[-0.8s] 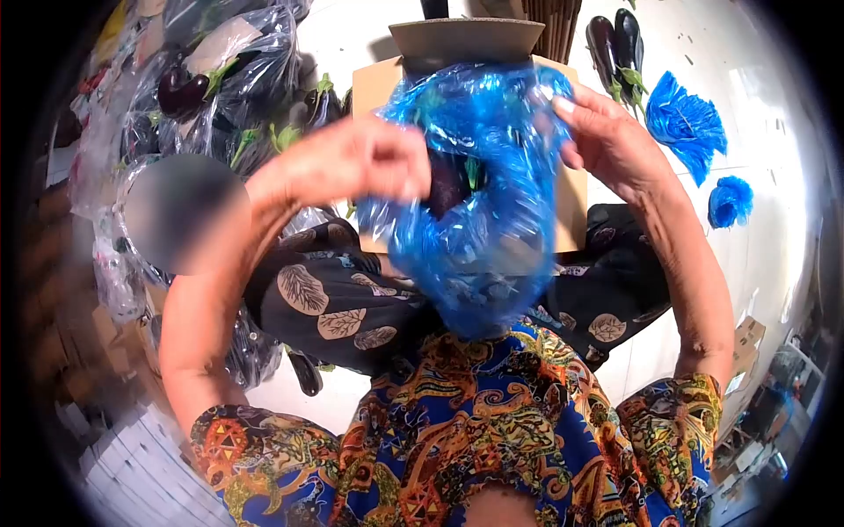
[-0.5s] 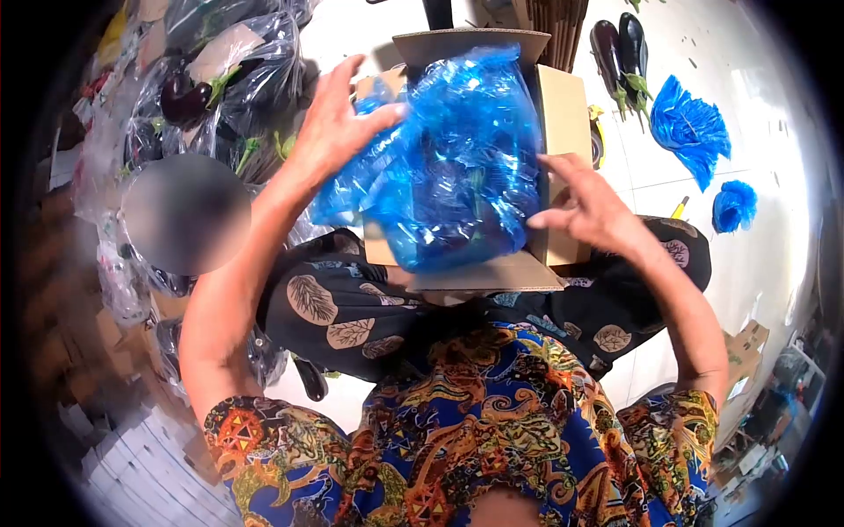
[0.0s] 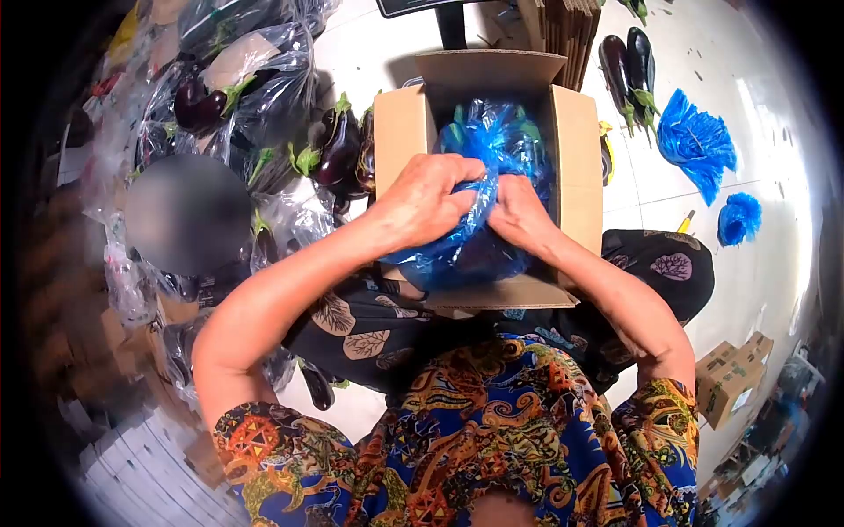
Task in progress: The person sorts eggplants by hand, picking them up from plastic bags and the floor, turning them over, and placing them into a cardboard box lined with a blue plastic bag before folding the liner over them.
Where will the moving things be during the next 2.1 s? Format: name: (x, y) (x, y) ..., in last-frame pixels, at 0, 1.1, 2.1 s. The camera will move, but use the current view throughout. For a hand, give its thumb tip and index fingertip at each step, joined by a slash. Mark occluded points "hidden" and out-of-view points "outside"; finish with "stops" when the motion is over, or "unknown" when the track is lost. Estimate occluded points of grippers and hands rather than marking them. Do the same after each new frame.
blue plastic liner bag: (477, 198) (485, 160) (495, 153)
left hand: (469, 194)/(476, 184) (470, 157)/(484, 136) (540, 240)/(552, 228)
right hand: (478, 204)/(475, 195) (534, 157)/(535, 156) (464, 183)/(459, 184)

